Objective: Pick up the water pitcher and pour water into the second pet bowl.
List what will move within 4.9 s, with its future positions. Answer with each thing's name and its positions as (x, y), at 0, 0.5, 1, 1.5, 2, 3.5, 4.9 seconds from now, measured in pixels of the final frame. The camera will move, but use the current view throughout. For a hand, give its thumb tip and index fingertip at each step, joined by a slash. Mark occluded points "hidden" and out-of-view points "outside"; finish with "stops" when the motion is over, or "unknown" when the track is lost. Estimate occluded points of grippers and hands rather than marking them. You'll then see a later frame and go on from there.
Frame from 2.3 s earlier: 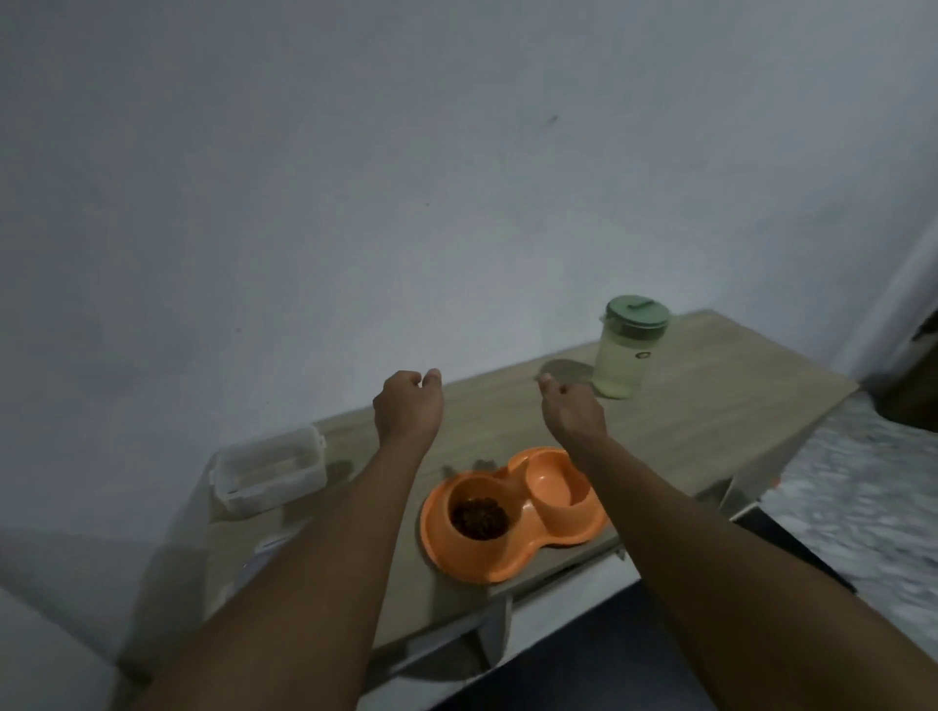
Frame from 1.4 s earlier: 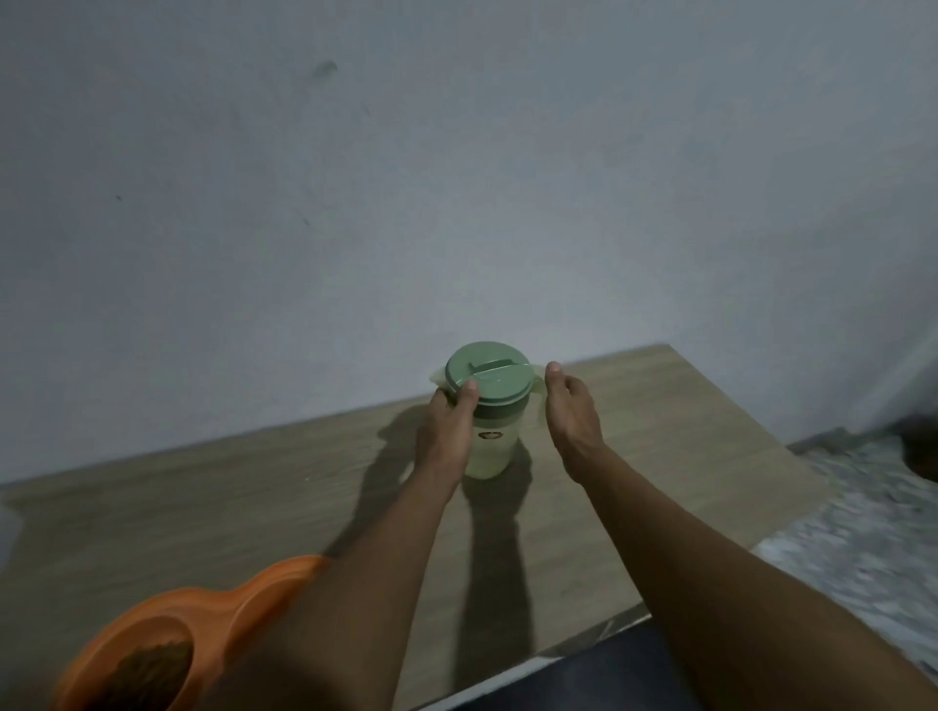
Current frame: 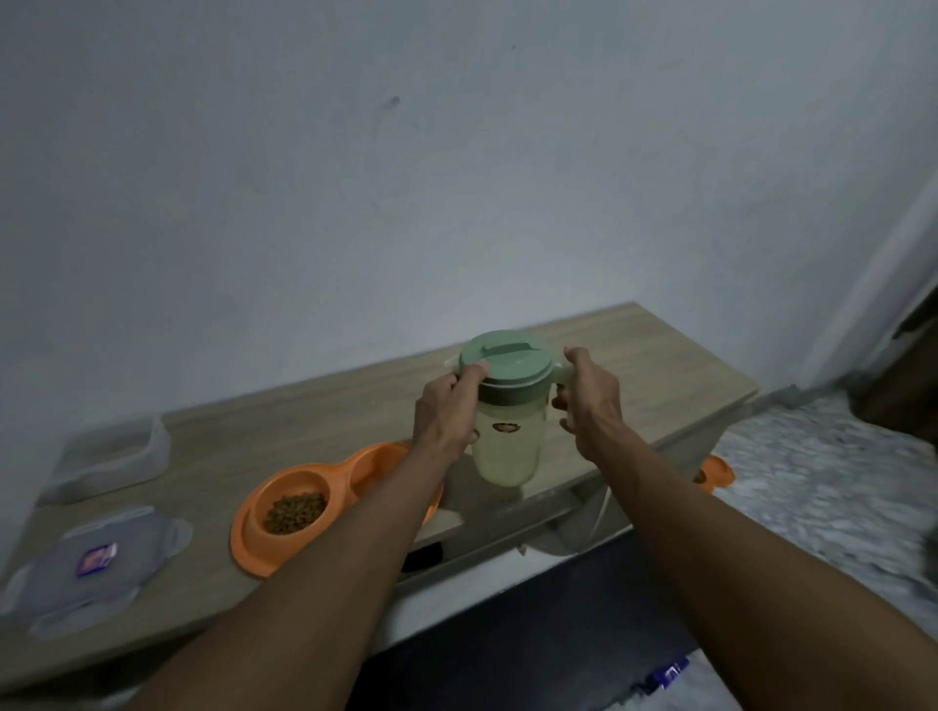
water pitcher with green lid: (509, 409) (514, 428) (504, 426) (500, 435) (499, 437) (481, 434) (485, 432)
left hand: (484, 357)/(488, 380) (476, 388)/(485, 393) (475, 477)/(494, 458) (485, 492)/(483, 453) (493, 494)/(489, 476) (502, 452)/(483, 451) (504, 446)/(485, 448)
right hand: (570, 349)/(557, 370) (551, 362)/(543, 384) (530, 361)/(527, 375) (515, 357)/(516, 380) (508, 356)/(513, 382) (480, 350)/(496, 379) (475, 348)/(493, 377)

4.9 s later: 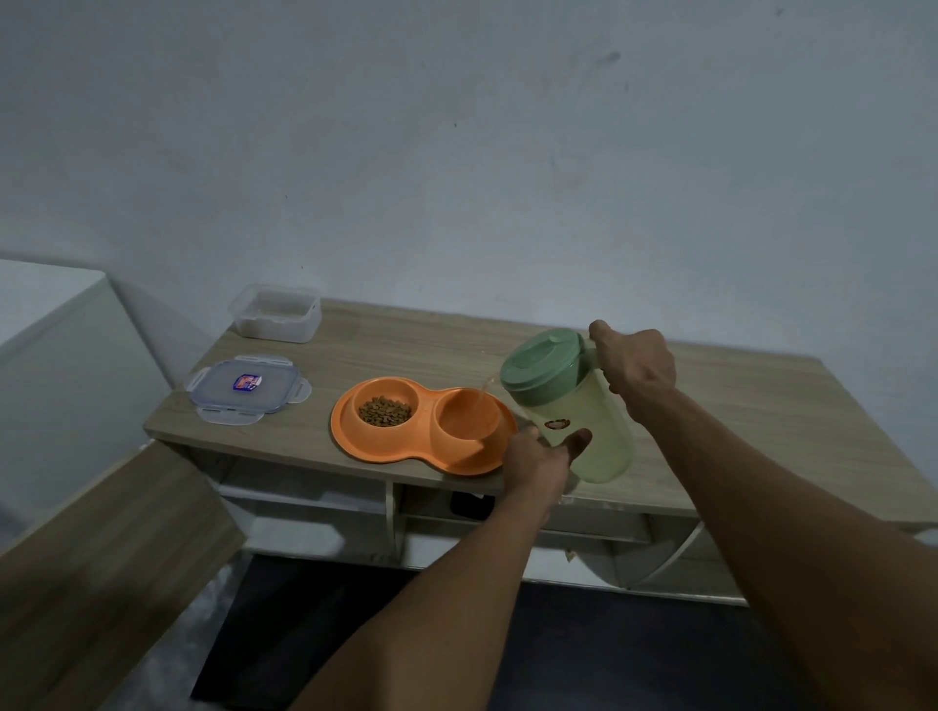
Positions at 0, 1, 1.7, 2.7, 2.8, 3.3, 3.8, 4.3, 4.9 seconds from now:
water pitcher with green lid: (570, 406) (572, 403) (573, 401) (571, 403) (570, 402) (557, 388) (590, 383) (582, 348) (574, 318)
left hand: (586, 433)/(566, 428) (590, 429)/(568, 430) (591, 429)/(567, 430) (590, 431)/(564, 431) (588, 429)/(564, 432) (567, 417)/(536, 396) (600, 411)/(572, 385) (603, 366)/(568, 343) (590, 334)/(555, 318)
right hand: (595, 325)/(602, 362) (593, 321)/(602, 357) (590, 320)/(601, 355) (589, 321)/(599, 355) (592, 321)/(601, 356) (619, 352)/(608, 364) (655, 354)/(641, 365) (638, 321)/(632, 332) (626, 297)/(621, 308)

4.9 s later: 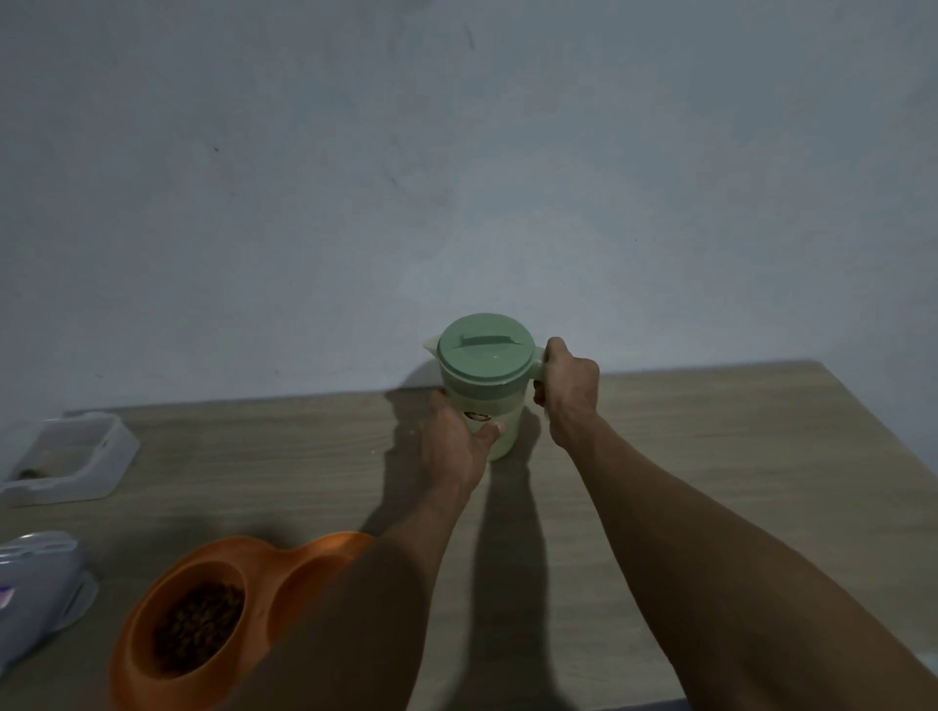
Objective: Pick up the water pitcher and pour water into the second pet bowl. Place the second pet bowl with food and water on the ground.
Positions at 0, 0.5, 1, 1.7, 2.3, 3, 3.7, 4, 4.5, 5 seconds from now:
orange double pet bowl: (255, 619) (255, 619) (255, 619) (263, 629) (261, 618) outside hidden hidden hidden hidden
left hand: (504, 422)/(454, 400) (497, 439)/(430, 397) (325, 538)/(310, 509) (116, 654)/(102, 654) (128, 620)/(108, 643) outside/(119, 668) unknown
right hand: (548, 353)/(543, 373) (584, 339)/(573, 366) (432, 539)/(468, 523) (348, 615)/(409, 600) (348, 609)/(393, 622) outside unknown

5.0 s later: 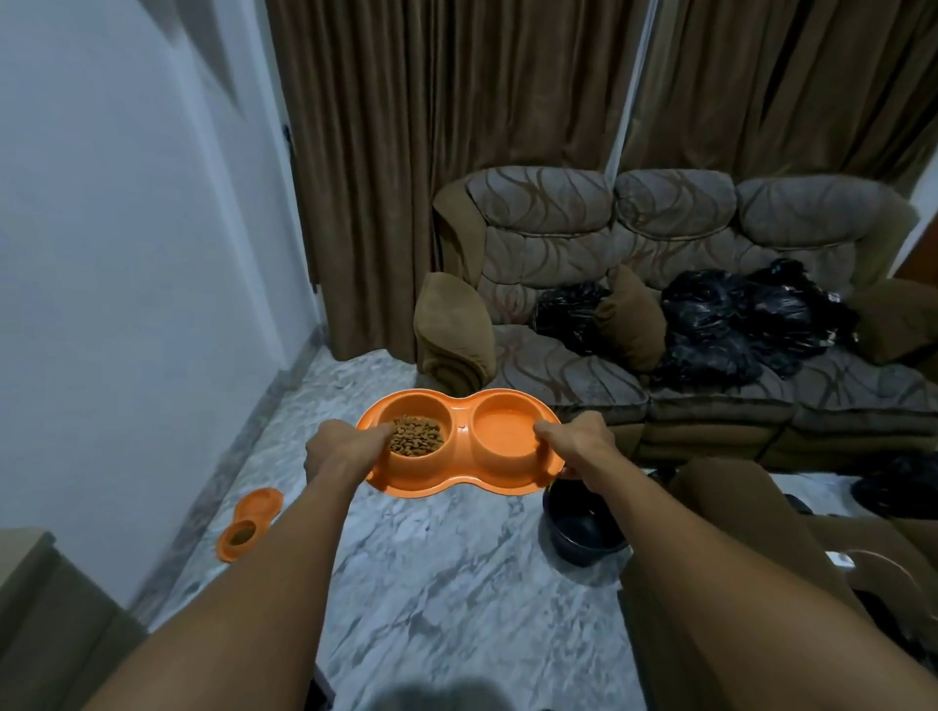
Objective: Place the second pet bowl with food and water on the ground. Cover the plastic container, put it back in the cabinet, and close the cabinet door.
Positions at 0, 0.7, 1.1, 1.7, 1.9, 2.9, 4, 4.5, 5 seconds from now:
orange double pet bowl: (460, 441) (402, 314) (337, 303) (282, 352) (284, 392) (309, 512) (308, 514) (301, 459) hidden
left hand: (393, 420)/(367, 445) (358, 319)/(347, 341) (295, 317)/(291, 331) (261, 381)/(267, 391) (267, 425)/(273, 429) (298, 538)/(305, 545) (295, 540)/(302, 550) (262, 463)/(242, 487) (138, 288)/(90, 296)
right hand: (531, 428)/(551, 437) (438, 298)/(450, 302) (367, 291)/(380, 291) (300, 337)/(307, 339) (300, 374)/(305, 374) (318, 489)/(322, 486) (314, 492)/(324, 490) (282, 434)/(282, 432) (154, 273)/(132, 271)

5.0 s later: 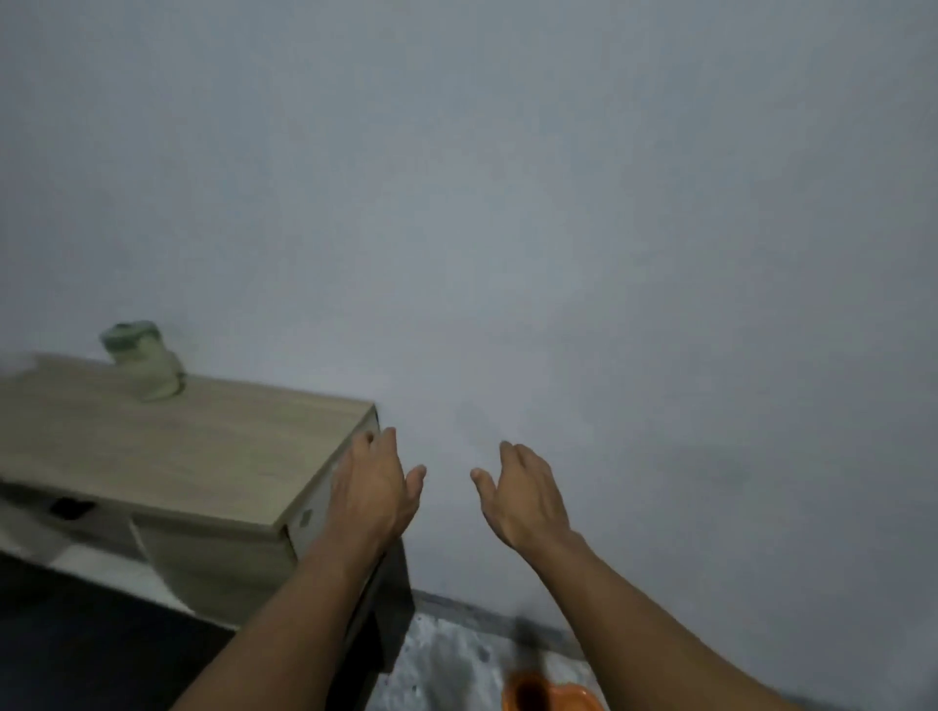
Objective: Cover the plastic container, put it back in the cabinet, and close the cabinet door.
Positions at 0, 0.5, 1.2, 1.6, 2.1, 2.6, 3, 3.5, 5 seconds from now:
left hand: (419, 462)/(388, 431) outside outside outside outside outside outside outside outside
right hand: (480, 463)/(507, 439) (108, 470)/(161, 431) outside outside outside outside outside outside outside/(1, 359)

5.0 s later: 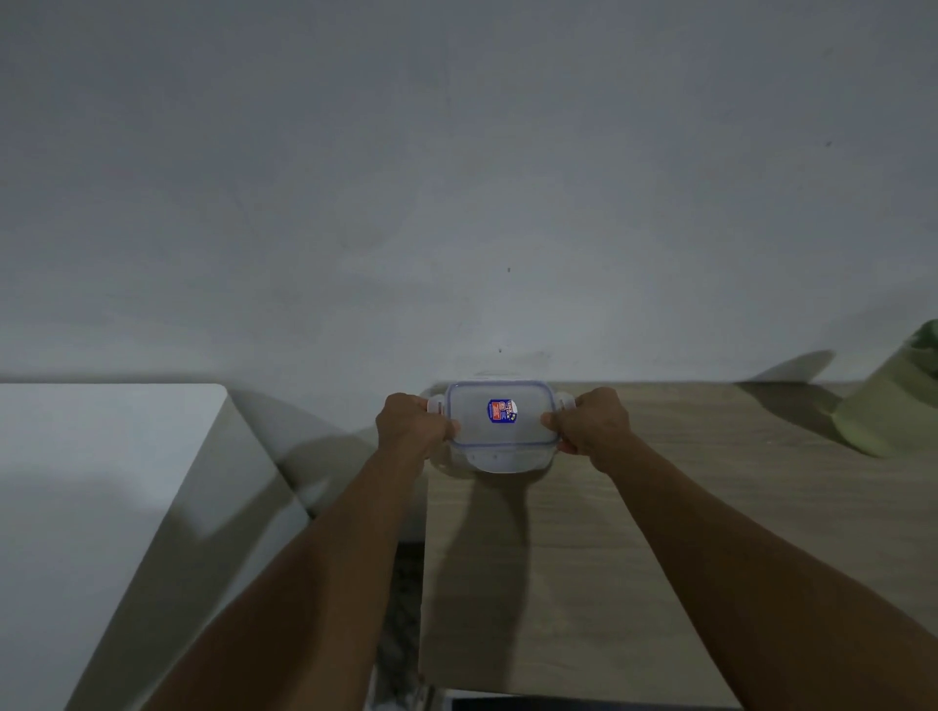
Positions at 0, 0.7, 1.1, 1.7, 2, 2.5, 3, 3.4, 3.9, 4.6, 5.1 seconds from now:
clear container lid with blue seal and sticker: (501, 413) (504, 417) (504, 419) (503, 420) (503, 420) (504, 421) (505, 432) (595, 515) outside outside outside
clear plastic container: (501, 446) (499, 449) (502, 450) (497, 450) (495, 448) (501, 449) (506, 461) (585, 539) outside outside outside
left hand: (462, 426)/(438, 415) (459, 433)/(442, 428) (456, 438)/(445, 434) (461, 440)/(447, 422) (458, 442)/(456, 418) (456, 441)/(452, 423) (463, 450)/(466, 439) (539, 550)/(515, 512) outside outside outside
right hand: (535, 421)/(561, 425) (543, 428)/(564, 429) (540, 427)/(568, 426) (526, 442)/(541, 410) (514, 472)/(539, 414) (519, 446)/(537, 408) (537, 441)/(539, 450) (658, 544)/(657, 535) outside outside outside

